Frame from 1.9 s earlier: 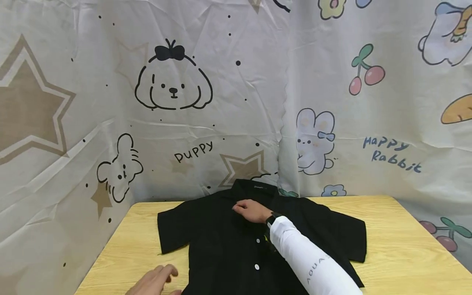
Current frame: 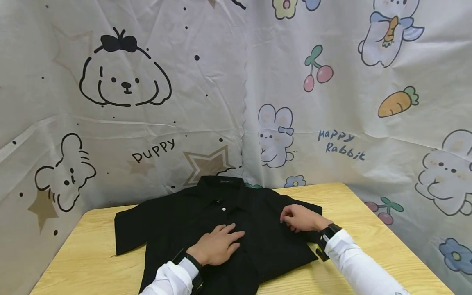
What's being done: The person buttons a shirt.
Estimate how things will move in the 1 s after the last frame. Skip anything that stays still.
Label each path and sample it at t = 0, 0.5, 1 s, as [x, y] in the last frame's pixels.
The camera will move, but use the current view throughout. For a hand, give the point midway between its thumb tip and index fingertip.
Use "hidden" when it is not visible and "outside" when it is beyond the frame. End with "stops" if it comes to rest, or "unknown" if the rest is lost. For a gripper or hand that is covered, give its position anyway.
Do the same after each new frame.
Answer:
right hand: [275, 216] [300, 244] [290, 255]

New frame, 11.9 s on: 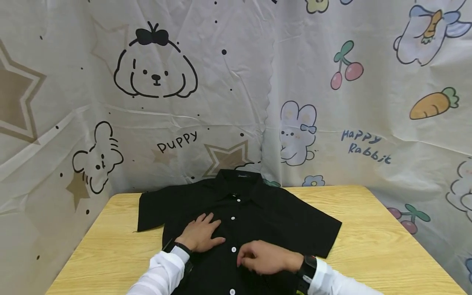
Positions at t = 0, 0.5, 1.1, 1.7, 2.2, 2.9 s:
left hand: [219, 228] [229, 249] [228, 262] [229, 265] [229, 274] [240, 274]
right hand: [235, 258] [233, 198] [225, 191] [225, 173] [222, 170] [237, 176]

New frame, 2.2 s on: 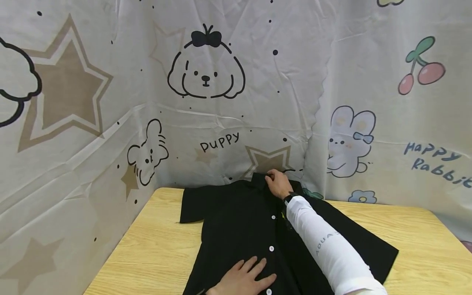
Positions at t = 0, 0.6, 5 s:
left hand: [267, 286] [279, 288] unknown
right hand: [261, 174] [276, 182] [289, 188]

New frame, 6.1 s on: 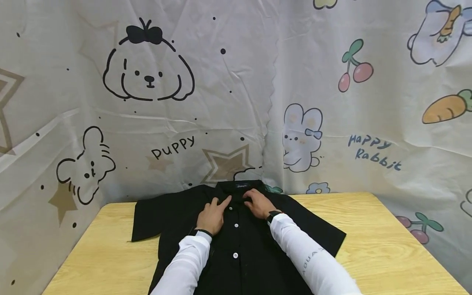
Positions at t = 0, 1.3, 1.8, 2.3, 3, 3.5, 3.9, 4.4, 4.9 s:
left hand: [223, 201] [228, 194] [230, 197] [231, 198] [233, 202] [236, 202] [235, 206] stops
right hand: [239, 198] [237, 194] [234, 199] [234, 201] [234, 207] stops

